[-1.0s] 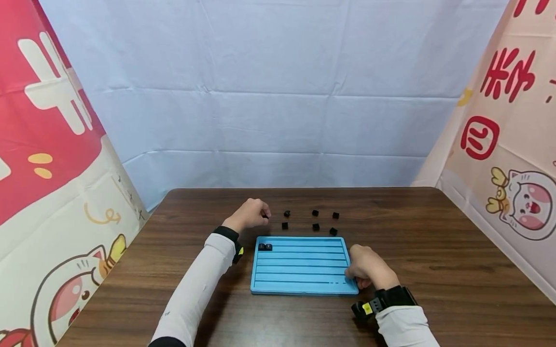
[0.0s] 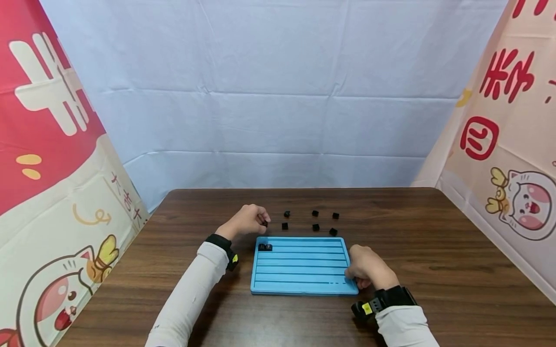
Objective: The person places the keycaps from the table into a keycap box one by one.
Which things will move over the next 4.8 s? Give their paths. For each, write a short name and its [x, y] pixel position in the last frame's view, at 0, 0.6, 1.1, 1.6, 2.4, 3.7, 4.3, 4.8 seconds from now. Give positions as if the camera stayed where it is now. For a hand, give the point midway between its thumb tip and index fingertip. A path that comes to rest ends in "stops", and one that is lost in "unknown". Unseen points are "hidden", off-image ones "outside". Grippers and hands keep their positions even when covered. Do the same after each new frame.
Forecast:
black keycap: [265, 224] [267, 225] [269, 225] [269, 225] [270, 227] [273, 231] [275, 237] [276, 243]
left hand: [273, 225] [276, 225] [277, 227] [278, 226] [279, 228] [279, 232] [281, 237] [284, 243]

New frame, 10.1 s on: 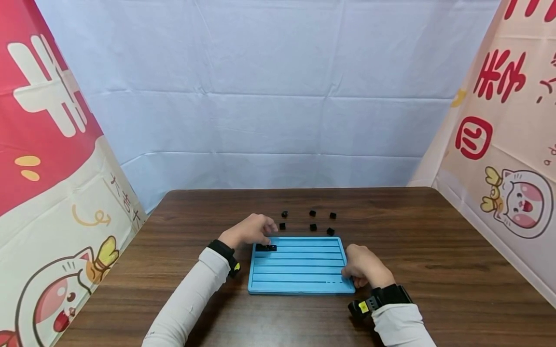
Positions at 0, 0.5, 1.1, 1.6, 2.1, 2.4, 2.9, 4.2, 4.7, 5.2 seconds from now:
left hand: [280, 237] [283, 232] [287, 224] [290, 223] [292, 228] [291, 231] [284, 231] [283, 222] [280, 218] [279, 219]

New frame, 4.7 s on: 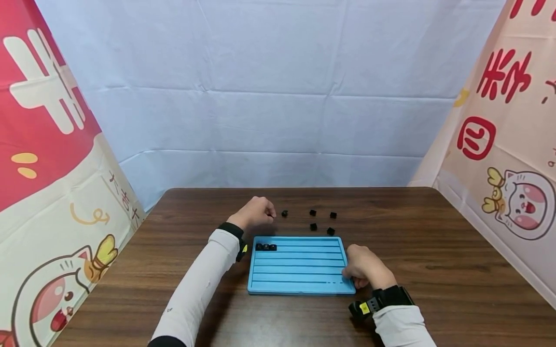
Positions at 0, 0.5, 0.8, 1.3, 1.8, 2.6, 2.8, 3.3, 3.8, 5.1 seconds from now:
left hand: [280, 218] [280, 218] [280, 218] [283, 217] [283, 222] [279, 219] [280, 218] [282, 221] [282, 220] [283, 231]

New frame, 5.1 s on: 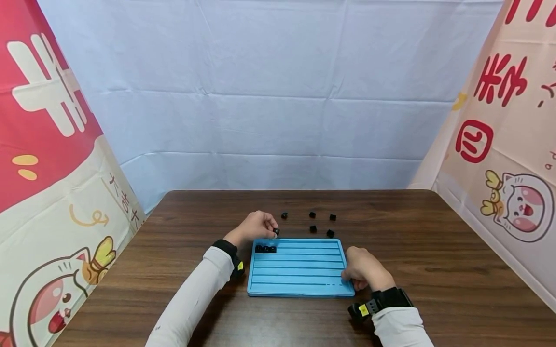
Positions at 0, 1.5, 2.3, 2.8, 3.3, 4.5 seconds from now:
black keycap: [276, 231] [282, 249] stops
left hand: [283, 233] [287, 250] [285, 250] [286, 245] [284, 242] [261, 245]

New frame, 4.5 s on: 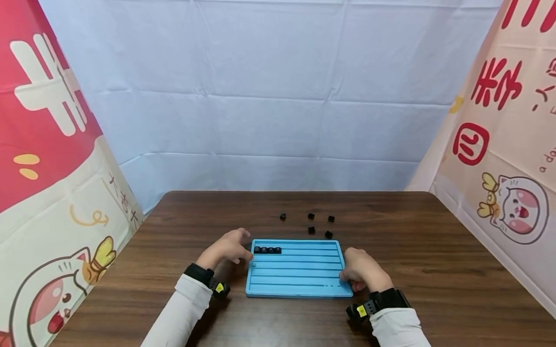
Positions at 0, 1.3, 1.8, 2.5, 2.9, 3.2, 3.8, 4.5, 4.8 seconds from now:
left hand: [259, 246] [252, 266] [252, 270] [256, 275] stops
right hand: [351, 276] [350, 277] [352, 275] [352, 269] [347, 258] [344, 250] [341, 243] [330, 230] [327, 228]

